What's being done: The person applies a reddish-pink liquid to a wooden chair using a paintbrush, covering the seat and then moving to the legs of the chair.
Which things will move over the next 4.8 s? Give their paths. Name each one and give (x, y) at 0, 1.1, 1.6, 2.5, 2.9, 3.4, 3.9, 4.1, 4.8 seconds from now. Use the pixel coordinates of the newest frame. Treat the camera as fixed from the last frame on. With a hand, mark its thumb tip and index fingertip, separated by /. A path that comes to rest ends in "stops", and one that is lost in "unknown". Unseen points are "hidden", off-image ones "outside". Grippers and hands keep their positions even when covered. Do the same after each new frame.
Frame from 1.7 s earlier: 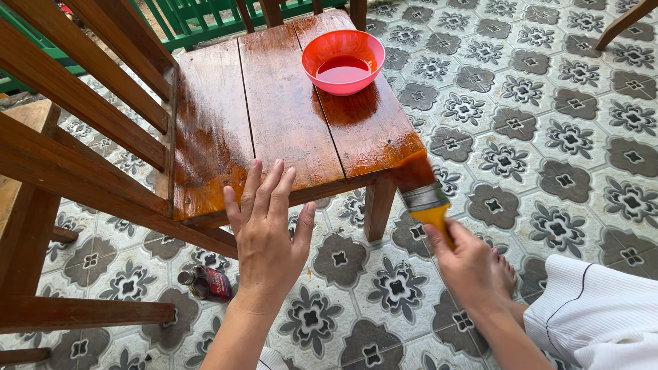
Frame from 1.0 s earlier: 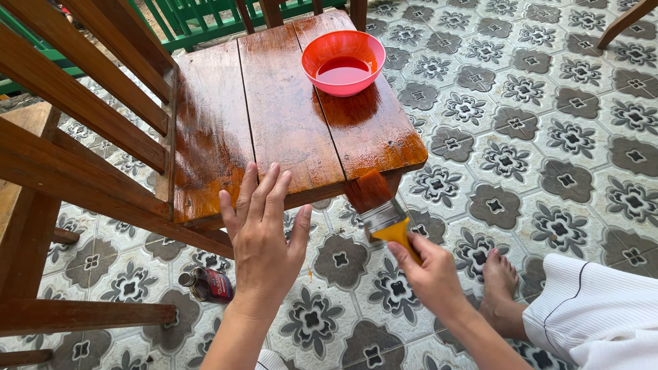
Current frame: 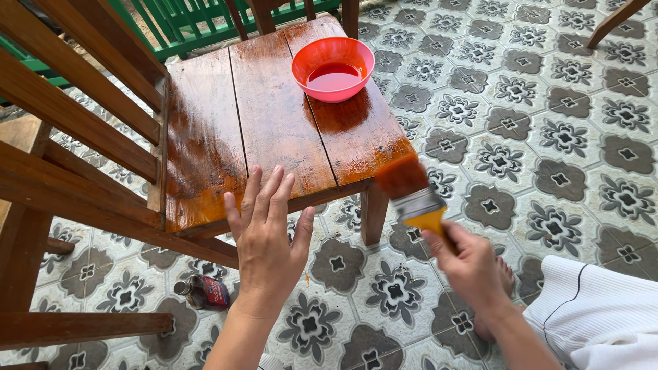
yellow-handled paintbrush: (423, 213) (385, 234) (400, 219) (417, 216) (401, 234) (398, 219) (422, 211) (430, 217) (402, 220)
right hand: (427, 237)/(422, 229) (393, 256)/(397, 244) (406, 240)/(405, 236) (428, 237)/(417, 242) (410, 252)/(405, 263) (407, 238)/(400, 247) (430, 230)/(419, 236) (437, 235)/(423, 238) (411, 237)/(401, 246)

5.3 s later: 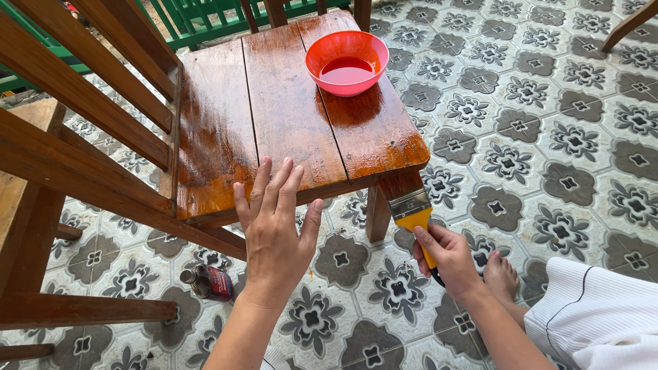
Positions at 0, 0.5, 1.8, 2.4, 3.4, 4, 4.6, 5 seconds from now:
yellow-handled paintbrush: (412, 213) (410, 228) (427, 234) (409, 216) (410, 221) (405, 231) (408, 229) (414, 217)
right hand: (421, 232)/(412, 240) (419, 244)/(412, 254) (425, 252)/(433, 231) (407, 239)/(418, 234) (407, 242)/(420, 239) (405, 247)/(417, 260) (410, 246)/(419, 258) (412, 237)/(421, 242)

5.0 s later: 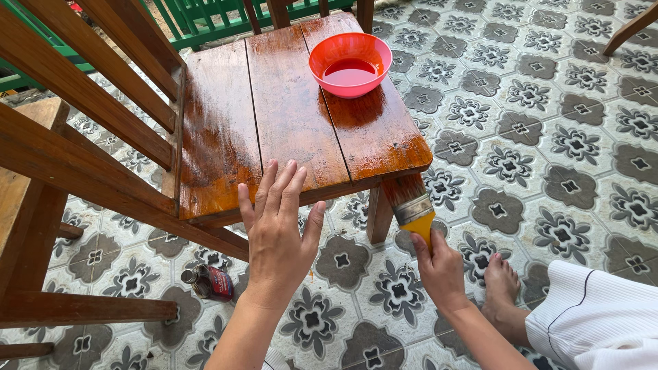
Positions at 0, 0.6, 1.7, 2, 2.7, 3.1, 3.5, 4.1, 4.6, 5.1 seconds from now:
yellow-handled paintbrush: (416, 217) (411, 227) (403, 224) (399, 224) (414, 213) (409, 216) (401, 249) (385, 224) (385, 225) (377, 210)
left hand: (325, 206)/(303, 169) (323, 206)/(302, 171) (325, 207)/(303, 170) (325, 207)/(303, 171) (324, 208)/(302, 173) (325, 209)/(305, 172) (322, 207)/(299, 170) (306, 208)/(279, 172) (295, 210)/(269, 175) (292, 213)/(263, 176)
right hand: (415, 237)/(423, 242) (411, 246)/(422, 254) (405, 243)/(414, 245) (400, 239)/(410, 258) (413, 232)/(418, 243) (409, 234)/(418, 248) (392, 262)/(406, 264) (375, 235)/(374, 247) (377, 236)/(370, 254) (369, 218)/(359, 237)

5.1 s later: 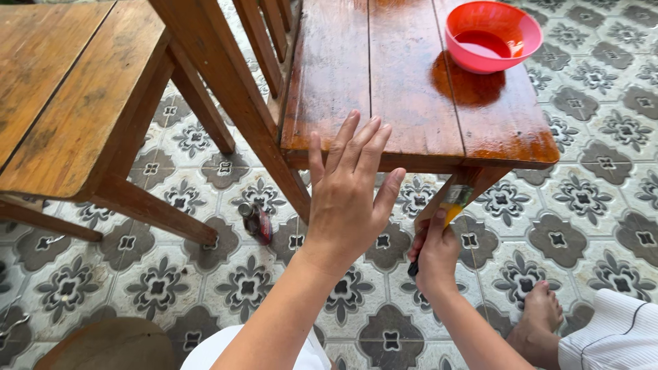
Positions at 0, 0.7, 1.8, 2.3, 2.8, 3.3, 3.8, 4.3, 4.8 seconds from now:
yellow-handled paintbrush: (453, 206) (456, 207) (462, 197) (425, 230) (536, 42) (498, 43) (506, 40) (529, 41) (541, 58)
left hand: (403, 174)/(386, 128) (402, 174)/(383, 127) (404, 179)/(388, 135) (404, 176)/(386, 130) (407, 162)/(392, 118) (401, 160)/(385, 119) (403, 161)/(387, 119) (412, 163)/(399, 122) (413, 165)/(398, 126)
right hand: (443, 211)/(423, 227) (447, 213)/(424, 232) (455, 199)/(430, 218) (421, 242)/(411, 267) (560, 86)/(586, 84) (546, 42)/(545, 41) (555, 46)/(552, 48) (568, 64)/(583, 52) (574, 78)/(592, 66)

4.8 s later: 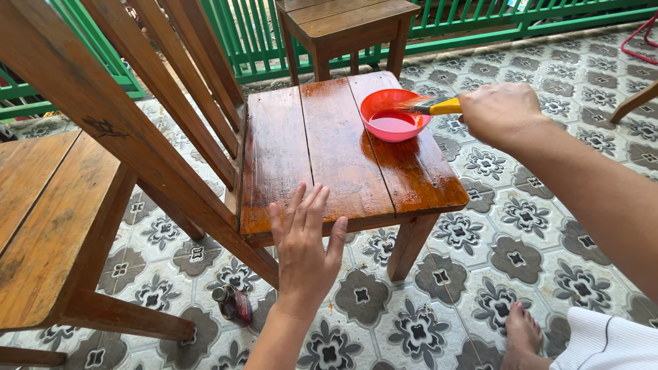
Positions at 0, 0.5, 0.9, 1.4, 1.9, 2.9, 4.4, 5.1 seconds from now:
yellow-handled paintbrush: (433, 108) (480, 162) (456, 257) (431, 259) (428, 270) (420, 257) (423, 264) (423, 269)
left hand: (344, 220)/(325, 190) (354, 230)/(335, 197) (378, 242)/(365, 208) (384, 239)/(368, 206) (390, 236)/(376, 203) (401, 225)/(386, 189) stops
right hand: (460, 120)/(471, 108) (474, 188)/(474, 202) (450, 277)/(453, 273) (431, 277)/(441, 278) (426, 288)/(438, 285) (414, 272)/(427, 283) (418, 278)/(429, 287) (418, 281)/(429, 288)

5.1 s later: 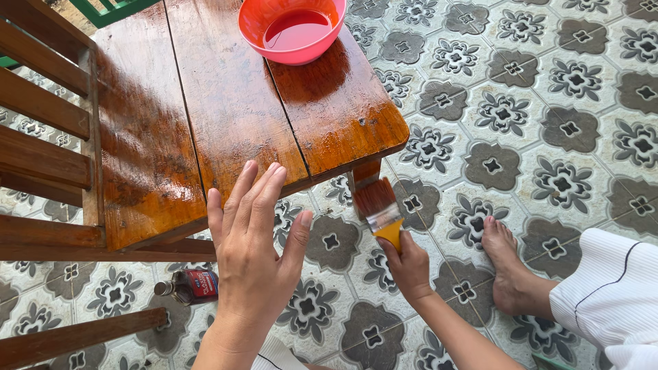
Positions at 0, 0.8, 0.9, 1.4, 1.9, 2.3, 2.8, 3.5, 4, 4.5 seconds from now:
yellow-handled paintbrush: (386, 225) (386, 242) (386, 238) (383, 228) (383, 221) (384, 224) (390, 227) (389, 242) (383, 209) (394, 227)
right hand: (380, 240)/(394, 245) (384, 256)/(401, 258) (383, 255)/(401, 259) (380, 245)/(400, 254) (380, 240)/(401, 248) (382, 244)/(401, 250) (387, 244)/(403, 247) (389, 254)/(402, 262) (378, 225)/(392, 232) (388, 240)/(402, 244)

